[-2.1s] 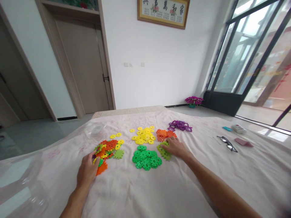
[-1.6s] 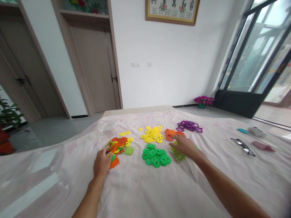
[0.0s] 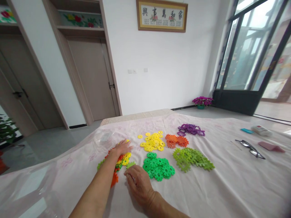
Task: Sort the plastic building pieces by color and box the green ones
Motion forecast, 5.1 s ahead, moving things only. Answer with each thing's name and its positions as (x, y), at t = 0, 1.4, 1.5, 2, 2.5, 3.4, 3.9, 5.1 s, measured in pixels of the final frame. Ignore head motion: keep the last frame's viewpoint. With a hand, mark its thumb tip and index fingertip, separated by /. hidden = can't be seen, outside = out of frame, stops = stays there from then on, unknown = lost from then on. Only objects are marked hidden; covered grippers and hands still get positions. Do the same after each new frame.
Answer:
small bunch of yellow discs: (128, 142) (126, 157) stops
right hand: (128, 175)/(125, 177) (129, 175)/(125, 178) (129, 174)/(126, 177) (131, 163)/(129, 156) (127, 162)/(129, 155) (129, 160)/(128, 154) (127, 161)/(127, 155) (128, 152)/(128, 155)

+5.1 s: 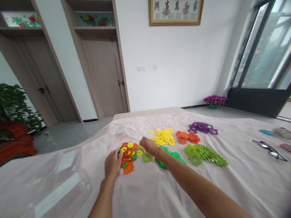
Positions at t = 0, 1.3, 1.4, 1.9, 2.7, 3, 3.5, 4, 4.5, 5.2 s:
solid lime square piece: (147, 157) (147, 157) (147, 157) (147, 157) (147, 157) (148, 158) (162, 145) (182, 147) (202, 149) (202, 149)
small bunch of yellow discs: (140, 147) hidden hidden (141, 150) (164, 134) hidden hidden hidden hidden hidden
left hand: (121, 152)/(120, 149) (121, 153)/(120, 149) (121, 153)/(120, 149) (121, 153)/(120, 149) (121, 153)/(120, 149) (121, 153)/(120, 149) (121, 153)/(120, 150) (120, 152)/(120, 149) (124, 150)/(126, 147) (120, 153)/(121, 150)
right hand: (142, 144)/(141, 147) (139, 155)/(139, 156) (140, 154)/(139, 156) (144, 149)/(142, 151) (165, 139)/(163, 133) (147, 162)/(147, 152) (161, 149)/(161, 143) (192, 138)/(193, 132) (147, 160)/(144, 155) (141, 159)/(141, 159)

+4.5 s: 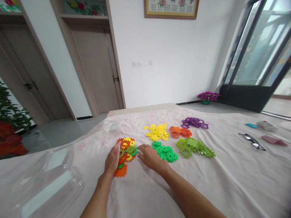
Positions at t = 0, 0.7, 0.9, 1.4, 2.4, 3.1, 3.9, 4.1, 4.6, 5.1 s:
lime open square piece: (130, 150) (130, 150) (133, 149) (163, 131) hidden hidden hidden hidden hidden hidden
green gear disc: (134, 153) (134, 153) (134, 153) (134, 153) (134, 153) (134, 154) (152, 144) hidden hidden hidden
green gear disc: hidden hidden hidden (134, 150) (134, 150) (134, 150) (134, 150) (134, 150) (136, 151) (139, 152)
left hand: (117, 146)/(120, 143) (114, 149)/(115, 146) (114, 150)/(116, 147) stops
right hand: (140, 155)/(137, 150) (135, 154)/(135, 154) (137, 150)/(137, 153) (168, 132)/(166, 130) (195, 132)/(194, 129) (135, 158)/(131, 153) (155, 140)/(151, 139) (152, 144)/(146, 141) (141, 156)/(135, 148) (141, 154)/(138, 149)

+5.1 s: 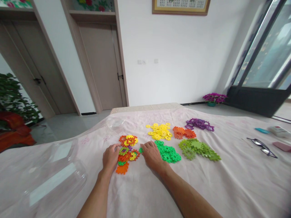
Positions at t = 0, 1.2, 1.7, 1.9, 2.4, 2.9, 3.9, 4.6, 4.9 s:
yellow gear disc: (133, 156) (132, 155) (152, 133) hidden hidden hidden hidden hidden hidden
orange ring square piece: (135, 155) (135, 155) (135, 155) (135, 155) (135, 154) (164, 132) hidden hidden hidden
orange lattice square piece: (124, 157) (124, 157) (124, 157) (124, 157) (124, 157) (124, 157) (124, 156) (168, 128) (178, 130)
left hand: (118, 148)/(120, 145) (118, 147)/(120, 145) (118, 147)/(120, 145) (118, 147)/(120, 145) (118, 147)/(120, 145) (119, 147)/(120, 145) (116, 145)/(118, 143) (122, 152)/(121, 142) (115, 170)/(119, 149)
right hand: (143, 152)/(140, 147) (132, 158)/(134, 158) (153, 134)/(152, 135) (156, 133)/(156, 131) (135, 161)/(136, 151) (164, 134)/(166, 129) (128, 159)/(126, 158) (173, 130)/(172, 126) (181, 131)/(182, 125)

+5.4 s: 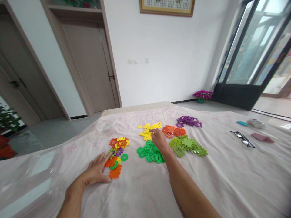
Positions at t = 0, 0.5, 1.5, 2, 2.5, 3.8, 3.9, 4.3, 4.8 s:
solid orange square piece: (115, 173) (128, 155) (128, 155) (128, 155) (128, 155) (128, 155) (128, 155) (128, 155) (131, 147)
green gear disc: (114, 165) (125, 148) stops
pile of lime pieces: (188, 147) (188, 147) (188, 147) (188, 147) (188, 147) (198, 150) stops
left hand: (107, 179)/(111, 154) (120, 157)/(113, 148) (119, 157)/(113, 148) (119, 157)/(113, 148) (119, 157)/(113, 148) (119, 157)/(114, 148) (119, 157)/(114, 148) (117, 157)/(117, 150) (117, 157)/(117, 151)
right hand: (154, 134)/(150, 131) (154, 138)/(155, 135) (154, 137)/(154, 133) unknown

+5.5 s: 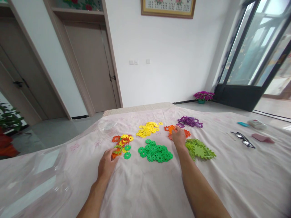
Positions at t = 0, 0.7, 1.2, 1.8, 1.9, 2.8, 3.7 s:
green gear disc: (127, 155) (127, 155) (127, 154) (143, 143) hidden hidden hidden
yellow gear disc: hidden hidden (125, 149) (125, 149) (125, 149) (125, 149) (152, 130)
left hand: (117, 155)/(117, 149) (116, 154)/(114, 148) (116, 154)/(114, 148) (118, 154)/(116, 149) (119, 155)/(117, 149) (119, 155)/(118, 150) (123, 155)/(122, 151)

